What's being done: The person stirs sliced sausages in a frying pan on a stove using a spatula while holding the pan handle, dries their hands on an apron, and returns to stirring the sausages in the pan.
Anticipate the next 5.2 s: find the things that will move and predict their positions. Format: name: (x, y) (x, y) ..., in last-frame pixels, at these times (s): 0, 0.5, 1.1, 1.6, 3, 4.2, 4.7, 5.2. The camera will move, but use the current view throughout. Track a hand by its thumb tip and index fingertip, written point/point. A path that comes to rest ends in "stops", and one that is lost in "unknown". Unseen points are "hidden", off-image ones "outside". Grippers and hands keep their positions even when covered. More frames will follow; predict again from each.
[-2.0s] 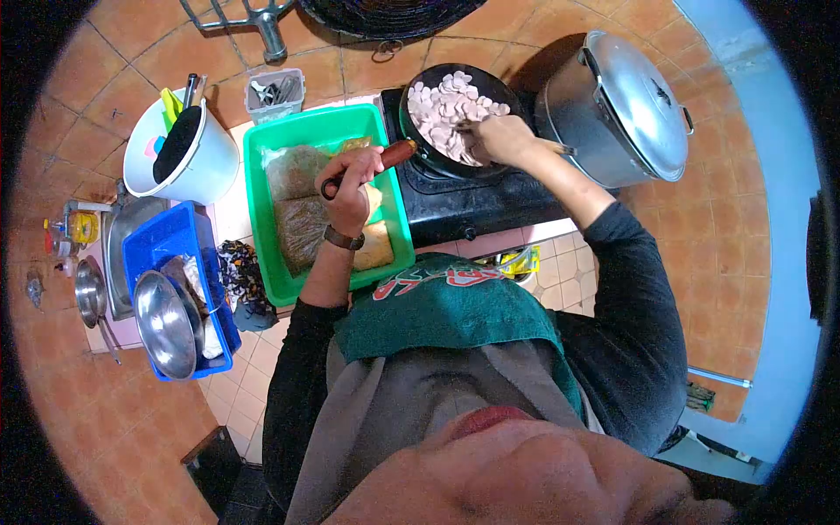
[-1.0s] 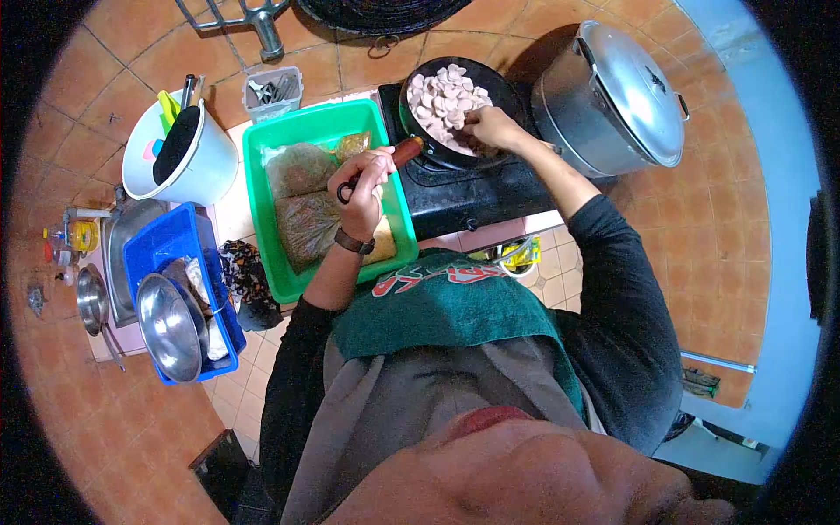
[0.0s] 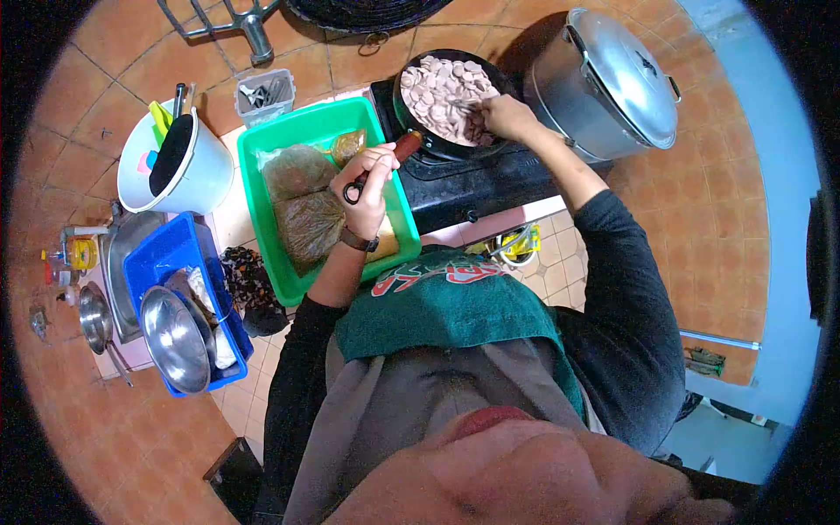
spatula with wooden handle: (496, 117) (514, 91) (530, 82) (484, 119) (465, 96) (533, 90) (518, 110) (534, 108)
left hand: (385, 157)/(387, 174) (383, 156)/(385, 174) (385, 158)/(389, 174) (390, 162)/(391, 180) (396, 168)/(398, 182) (402, 170)/(400, 183) (405, 171)/(403, 184) (410, 173)/(407, 185)
right hand: (489, 115)/(491, 112) (495, 90)/(489, 82) (514, 86)/(509, 81) (467, 124)/(467, 122) (462, 101)/(468, 102) (508, 87)/(512, 87) (497, 110)/(498, 108) (517, 120)/(515, 118)

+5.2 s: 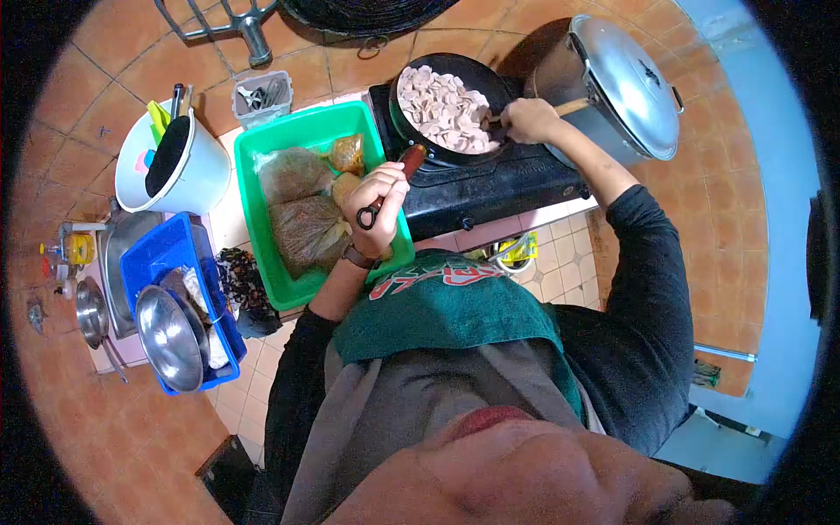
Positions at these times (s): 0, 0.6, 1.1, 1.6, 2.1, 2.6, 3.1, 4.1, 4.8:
spatula with wooden handle: (533, 117) (486, 117) (537, 105) (443, 118) (485, 107) (490, 93) (521, 95) (528, 104) (475, 121)
left hand: (403, 183)/(399, 196) (402, 182)/(399, 196) (408, 186)/(401, 201) (415, 192)/(408, 208) (417, 194)/(410, 209) (420, 194)/(410, 209) (421, 194)/(412, 207) (418, 193)/(410, 206) (415, 191)/(405, 206)
right hand: (516, 129)/(514, 127) (468, 115)/(468, 112) (517, 122)/(519, 117) (438, 117)/(441, 116) (485, 107)/(492, 110) (478, 97)/(479, 91) (502, 94)/(502, 90) (512, 119)/(510, 114) (455, 121)/(458, 127)

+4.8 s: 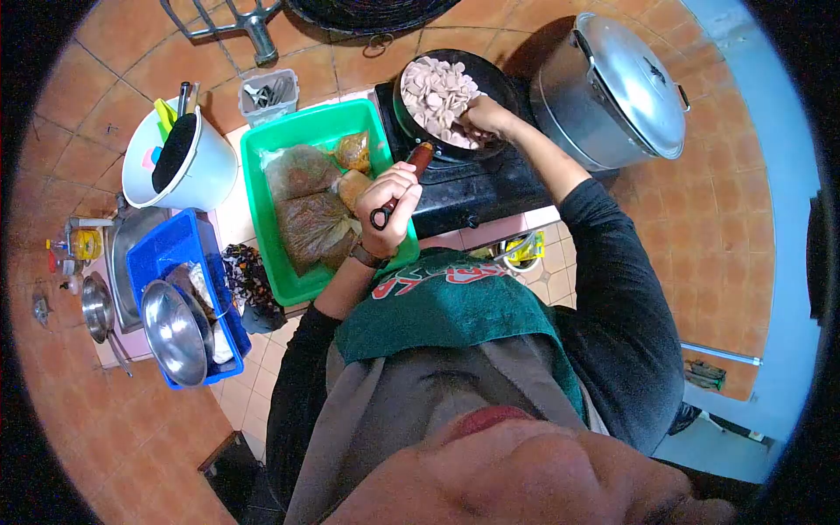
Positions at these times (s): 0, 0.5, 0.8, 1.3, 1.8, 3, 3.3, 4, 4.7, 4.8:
spatula with wooden handle: (480, 118) (482, 108) (496, 86) (514, 115) (525, 148) (528, 102) (522, 124) (518, 133) (494, 103) (499, 94)
left hand: (418, 187)/(408, 202) (414, 188)/(406, 200) (414, 187)/(405, 200) (370, 189)/(372, 167) (339, 172)/(335, 173) (415, 204)/(419, 169) (411, 200)/(411, 205) (421, 185)/(407, 198) stops
right hand: (460, 118)/(463, 125) (479, 103)/(483, 113) (496, 87)/(498, 93) (492, 111)/(497, 108) (529, 158)/(527, 153) (516, 101)/(518, 99) (502, 123)/(502, 120) (492, 138)/(489, 133) (493, 103)/(494, 112) (500, 96)/(500, 105)

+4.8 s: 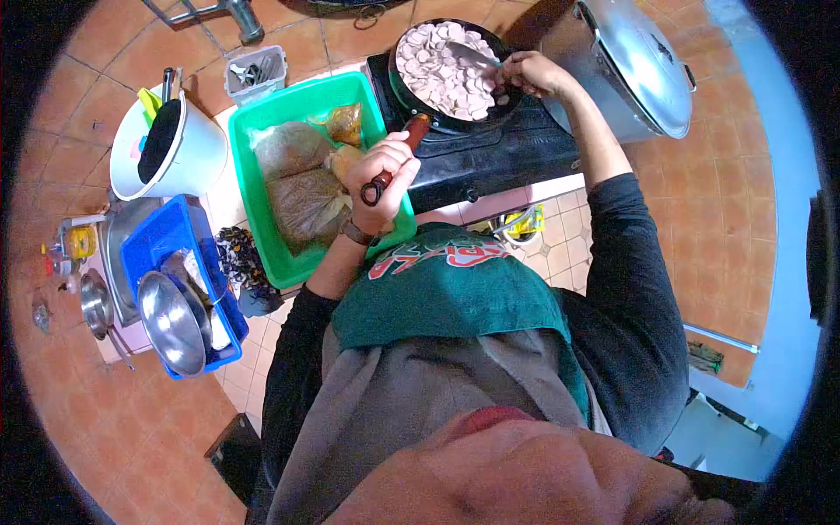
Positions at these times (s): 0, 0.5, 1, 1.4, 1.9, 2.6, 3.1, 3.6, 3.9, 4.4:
spatula with wooden handle: (499, 64) (493, 94) (518, 68) (529, 75) (514, 88) stops
black stove knob: (471, 196) (471, 196) (471, 196) (471, 196) (471, 196) (487, 180) (480, 169) (480, 167) (479, 162) (470, 187)
left hand: (415, 162)/(400, 176) (416, 160)/(400, 175) (394, 147)/(380, 159) (394, 149)/(377, 163) (390, 151)/(375, 166) (364, 279)/(354, 270) (374, 316)/(373, 314) (366, 309)/(365, 307) (360, 312)/(358, 310) (340, 278)/(338, 275)
right hand: (500, 66)/(500, 75) (493, 94)/(491, 89) (495, 65)/(489, 58) (502, 76)/(502, 71) (489, 89)/(488, 83) (475, 188)/(481, 181) (469, 175)/(486, 170) (469, 171)/(487, 166) (469, 166)/(483, 161) (462, 195)/(472, 186)

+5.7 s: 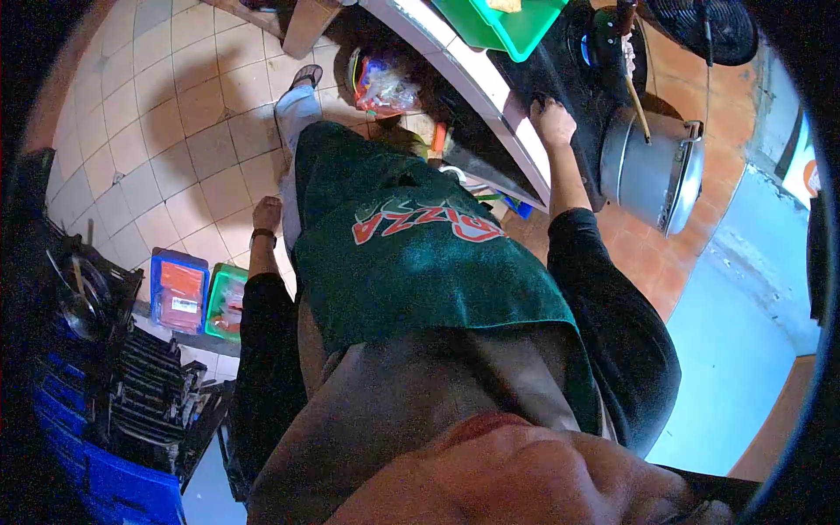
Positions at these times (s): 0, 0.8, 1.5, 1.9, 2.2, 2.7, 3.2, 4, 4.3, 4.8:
spatula with wooden handle: (635, 100) (664, 114) (655, 118) (672, 123) (653, 117) (641, 93) (653, 79) (658, 108) (678, 121) (661, 115)
black stove knob: (541, 106) (550, 126) stops
left hand: (278, 201)/(276, 202) (459, 0)/outside (697, 59)/(701, 56) (696, 62)/(699, 56) (702, 53)/(698, 53) stops
right hand: (536, 101)/(548, 108) (673, 109)/(673, 112) (670, 108)/(665, 105) (679, 118)/(680, 120) (663, 107)/(656, 102) (659, 80)/(648, 80) (666, 88)/(661, 88) (667, 99)/(665, 89) (686, 118)/(684, 109) (671, 105)/(662, 95)

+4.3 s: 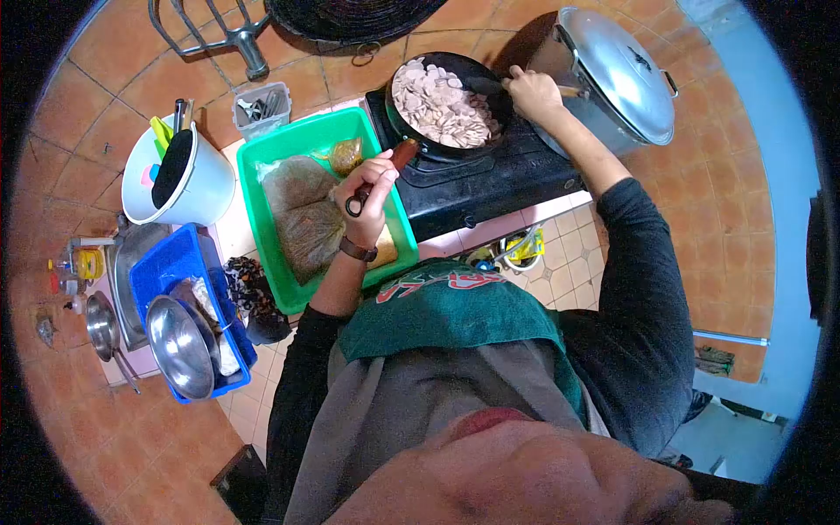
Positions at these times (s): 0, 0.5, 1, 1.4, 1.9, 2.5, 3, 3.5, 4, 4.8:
spatula with wooden handle: (528, 89) (503, 124) (478, 112) (507, 135) (450, 107) (524, 92) (492, 132) (494, 116) (476, 74) (532, 111)
right hand: (517, 94)/(509, 88) (481, 133)/(475, 127) (476, 111)/(478, 116) (506, 131)/(505, 129) (445, 112)/(458, 114) (503, 86)/(502, 83) (480, 134)/(479, 128) (482, 116)/(482, 114) (460, 77)/(455, 73) (519, 115)/(518, 114)

